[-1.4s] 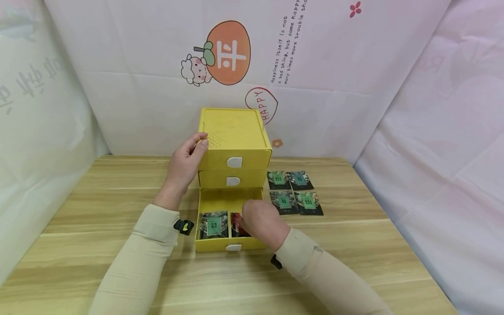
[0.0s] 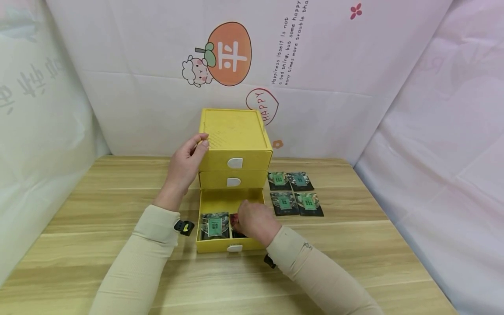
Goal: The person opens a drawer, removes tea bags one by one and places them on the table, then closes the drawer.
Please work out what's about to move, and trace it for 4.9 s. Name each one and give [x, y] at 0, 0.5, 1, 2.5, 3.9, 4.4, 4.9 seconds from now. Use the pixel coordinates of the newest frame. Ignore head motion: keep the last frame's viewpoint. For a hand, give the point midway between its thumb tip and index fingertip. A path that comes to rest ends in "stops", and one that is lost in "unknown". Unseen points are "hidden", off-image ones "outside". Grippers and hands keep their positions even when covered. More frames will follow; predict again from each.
red and black tea bag: [240, 224] [239, 223] [239, 222] [247, 207] [289, 207] [289, 222] [290, 229]
right hand: [246, 219] [245, 219] [249, 214] [257, 205] [305, 205] [303, 220] [305, 229]

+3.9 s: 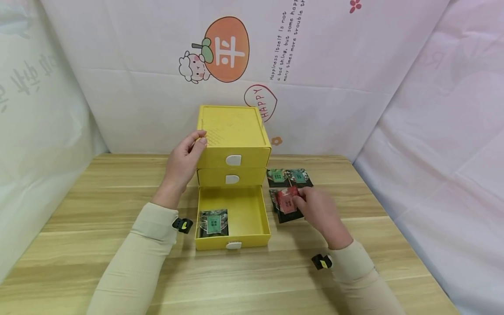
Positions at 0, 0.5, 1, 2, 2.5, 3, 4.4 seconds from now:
red and black tea bag: [287, 204] [288, 219] [290, 225] [290, 229] [292, 224] stops
right hand: [304, 202] [302, 217] [304, 226] [307, 229] [313, 211] [308, 208] [303, 191]

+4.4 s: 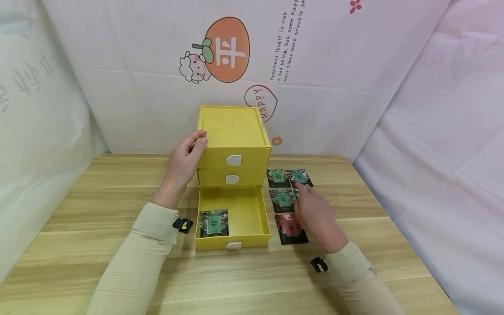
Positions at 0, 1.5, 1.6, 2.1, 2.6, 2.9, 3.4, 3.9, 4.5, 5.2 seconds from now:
right hand: [303, 191] [249, 202] [246, 203] [236, 210] [232, 212] [231, 214] [228, 213] [227, 210] [229, 209] [224, 224]

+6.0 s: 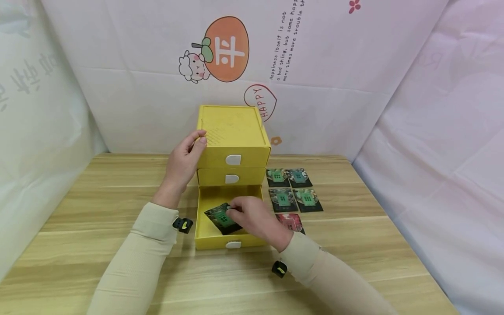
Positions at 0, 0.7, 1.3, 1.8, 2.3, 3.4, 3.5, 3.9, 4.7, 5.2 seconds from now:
green and black tea bag: [224, 219] [238, 205] [268, 195] [293, 197] [305, 203] [317, 221] [317, 222] stops
right hand: [235, 216] [249, 204] [281, 193] [304, 195] [319, 200] [330, 217] [331, 218] [332, 221] [331, 224] [331, 219]

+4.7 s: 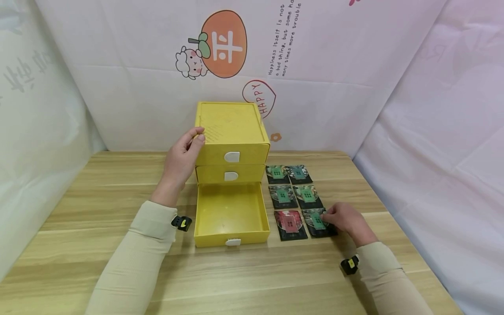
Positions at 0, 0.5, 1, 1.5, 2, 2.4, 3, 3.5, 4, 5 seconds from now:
right hand: [331, 221] [332, 216] [332, 216] [331, 215] [322, 202] [310, 196] [288, 198] [268, 202] [247, 216] [233, 238]

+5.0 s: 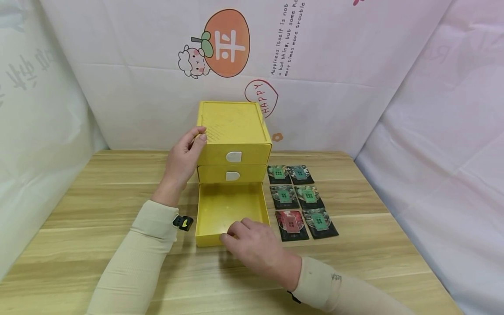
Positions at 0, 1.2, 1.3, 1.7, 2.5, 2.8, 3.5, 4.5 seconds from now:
yellow plastic drawer with white handle: [232, 216] [232, 214] [233, 214] [233, 210] [232, 201] [232, 197] [232, 193] [231, 188]
right hand: [234, 238] [239, 239] [240, 239] [245, 236] [243, 222] [241, 215] [238, 208] [238, 197]

